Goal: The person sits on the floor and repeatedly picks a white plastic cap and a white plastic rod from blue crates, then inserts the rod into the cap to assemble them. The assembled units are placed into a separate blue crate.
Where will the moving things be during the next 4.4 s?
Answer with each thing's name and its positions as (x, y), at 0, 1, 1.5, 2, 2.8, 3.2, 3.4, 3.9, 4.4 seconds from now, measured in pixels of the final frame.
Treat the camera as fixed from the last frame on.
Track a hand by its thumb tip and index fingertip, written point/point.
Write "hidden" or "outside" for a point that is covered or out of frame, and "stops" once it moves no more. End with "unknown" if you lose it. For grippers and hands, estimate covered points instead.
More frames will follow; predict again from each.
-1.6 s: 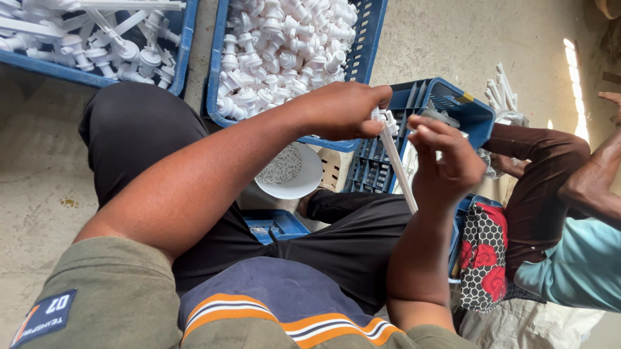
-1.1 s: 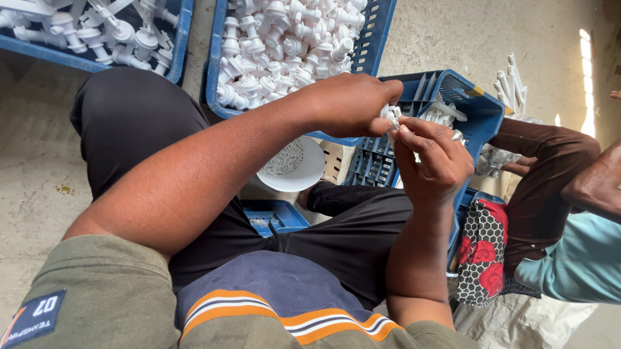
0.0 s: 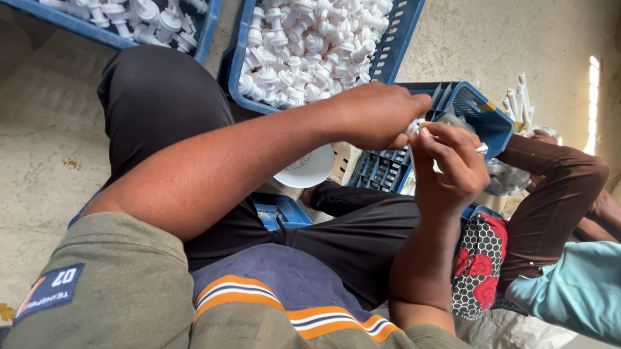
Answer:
white plastic rod with cap: (417, 130) (431, 149) (423, 114) outside outside stops
white plastic cap: hidden hidden hidden hidden hidden (238, 31) (246, 33) (318, 48) (383, 82)
white plastic rod: hidden hidden hidden hidden hidden (433, 154) (451, 173) (526, 176) (472, 153)
small white pin: (417, 132) (430, 154) hidden hidden hidden hidden hidden hidden hidden
left hand: (404, 142)/(414, 114) (431, 146)/(438, 125) (416, 117)/(431, 83) outside (258, 83)/(263, 74) (248, 59)/(246, 55) (254, 58)/(251, 55) (316, 63)/(323, 34) (390, 91)/(412, 51)
right hand: (410, 134)/(420, 133) (427, 157)/(447, 148) (416, 155)/(456, 130) (452, 116)/(477, 109) (416, 166)/(427, 158) (429, 177)/(433, 159) (444, 200)/(453, 172) (462, 203)/(488, 166) (481, 158)/(469, 140)

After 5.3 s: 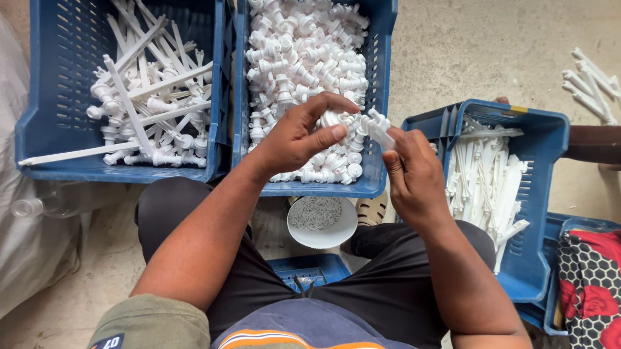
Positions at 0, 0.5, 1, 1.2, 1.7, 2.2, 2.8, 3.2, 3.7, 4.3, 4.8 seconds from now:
white plastic cap: (332, 123) (340, 133) (342, 136) (343, 138) (345, 141) (350, 146) (353, 151) (351, 151) (356, 148) (361, 155) (360, 153)
white plastic rod: (384, 139) (384, 154) (381, 162) (381, 164) (381, 163) (380, 166) (380, 171) (379, 171) (388, 203) (386, 205) (381, 200)
left hand: (346, 132)/(356, 112) (357, 148)/(363, 124) (357, 151)/(366, 132) (360, 153)/(366, 133) (363, 158)/(366, 135) (365, 163)/(364, 140) (366, 167)/(368, 143) (361, 163)/(359, 143) (359, 158)/(355, 141) (360, 161)/(359, 141) (361, 160)/(359, 139)
right hand: (381, 150)/(384, 130) (375, 165)/(380, 133) (373, 173)/(377, 136) (373, 174)/(376, 136) (372, 173)/(374, 136) (374, 179)/(375, 140) (371, 179)/(373, 148) (371, 178)/(368, 159) (363, 172)/(362, 166) (304, 207)/(302, 198) (295, 200)/(304, 186)

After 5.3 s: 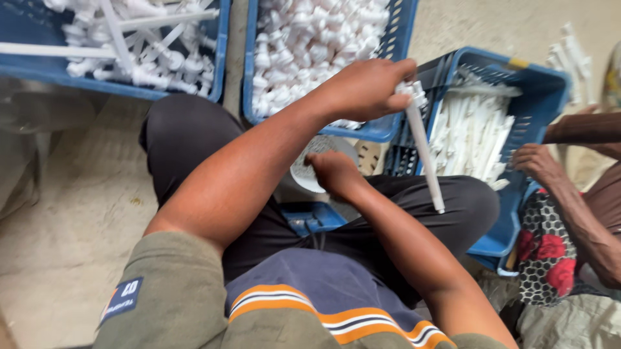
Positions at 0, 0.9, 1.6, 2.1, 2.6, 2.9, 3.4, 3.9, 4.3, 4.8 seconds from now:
white plastic cap: (408, 92) (406, 91) (405, 91) (404, 92) (408, 93) (411, 93) (415, 93) (429, 100) (435, 108) (423, 94)
white plastic rod: (425, 150) (414, 121) (419, 139) (413, 102) (424, 142) (424, 141) (426, 140) (444, 119) (451, 122) (455, 115)
small white pin: hidden (419, 92) (406, 94) (405, 96) (414, 98) (413, 97) (416, 97) (425, 114) hidden hidden
left hand: (406, 100)/(405, 78) (405, 103)/(402, 80) (405, 104)/(402, 79) (411, 103)/(400, 81) (403, 107)/(402, 80) (407, 107)/(404, 79) (418, 108)/(409, 83) (425, 110)/(433, 82) (432, 116)/(445, 88) (414, 109)/(425, 72)
right hand: (325, 171)/(308, 164) (419, 100)/(451, 92) (410, 101)/(436, 86) (410, 110)/(412, 98) (417, 108)/(442, 87) (416, 106)/(440, 88) (421, 99)/(443, 86) (417, 119)/(435, 95) (423, 120)/(440, 102) (419, 124)/(452, 88)

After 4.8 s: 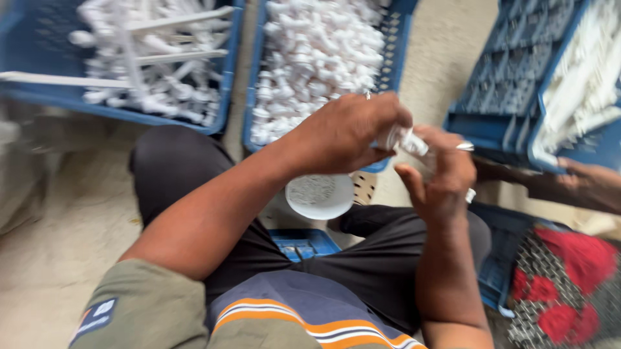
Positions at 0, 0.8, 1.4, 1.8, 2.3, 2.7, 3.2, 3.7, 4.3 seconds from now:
white plastic cap: hidden hidden hidden (300, 133) (350, 103) (372, 97) (370, 82) (372, 88) (376, 101)
white plastic rod: hidden hidden (441, 141) (479, 119) (571, 151) (448, 124) (423, 115) (424, 140) (410, 145)
left hand: (391, 150)/(398, 118) (256, 60)/(240, 39) (295, 135)/(307, 126) (301, 144)/(299, 129) (351, 120)/(350, 91) (373, 106)/(381, 79) (376, 72)/(387, 64) (379, 101)/(384, 84) (382, 117)/(388, 96)
right hand: (395, 164)/(427, 132) (465, 123)/(455, 116) (430, 137)/(426, 132) (500, 138)/(500, 121) (522, 165)/(535, 145) (444, 136)/(432, 125) (413, 130)/(409, 119) (420, 152)/(417, 135) (405, 165)/(408, 128)

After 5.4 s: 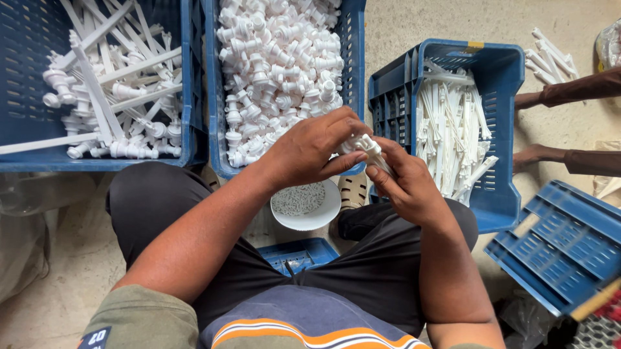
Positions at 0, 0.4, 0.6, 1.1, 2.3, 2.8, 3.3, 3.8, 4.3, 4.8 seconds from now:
white plastic cap: (351, 144) (351, 144) (350, 143) (350, 143) (347, 137) (348, 138) (348, 142) (347, 141) (352, 139) (359, 126)
white plastic rod: (380, 162) (379, 161) (379, 161) (378, 159) (372, 158) (370, 153) (367, 149) (364, 154) (386, 187) (387, 170)
left hand: (364, 158)/(364, 133) (364, 159)/(363, 131) (363, 158)/(362, 130) (365, 156)/(359, 135) (362, 148)/(358, 125) (358, 149)/(357, 128) (358, 153)/(351, 135) (355, 151)/(347, 133) (358, 146)/(352, 128) (363, 137)/(357, 117)
right hand: (369, 169)/(365, 142) (369, 169)/(366, 141) (369, 169)/(367, 140) (369, 170)/(366, 140) (361, 162)/(366, 137) (360, 161)/(360, 142) (362, 162)/(358, 147) (361, 159)/(361, 141) (337, 218)/(335, 212) (285, 202)/(287, 192)

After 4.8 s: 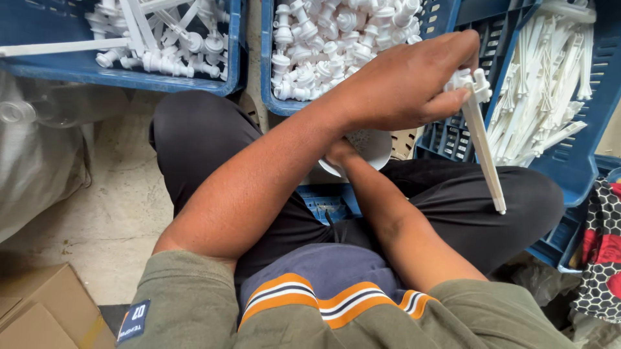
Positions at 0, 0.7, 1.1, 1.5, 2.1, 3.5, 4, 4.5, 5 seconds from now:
white plastic cap: (460, 82) (454, 94) (464, 96) (457, 101) (459, 100) (476, 126) (481, 134) (467, 129) outside
white plastic rod: (484, 147) (479, 157) (481, 163) (469, 139) (477, 109) (490, 132) (502, 147) (491, 139) outside
small white pin: hidden hidden hidden (424, 196) (470, 113) (475, 135) (471, 151) hidden hidden
left hand: (462, 98)/(460, 68) (459, 105)/(456, 78) (463, 109)/(461, 80) (459, 115)/(456, 86) (471, 119)/(454, 86) (468, 139)/(472, 101) (457, 158)/(482, 116) (441, 140)/(482, 103) outside
right hand: (317, 149)/(321, 138) (328, 141)/(330, 136) (335, 142)/(338, 145) (434, 201)/(433, 197) (459, 121)/(481, 121) (470, 143)/(504, 118) (461, 153)/(504, 129) (459, 145)/(509, 122) (447, 89)/(468, 66)

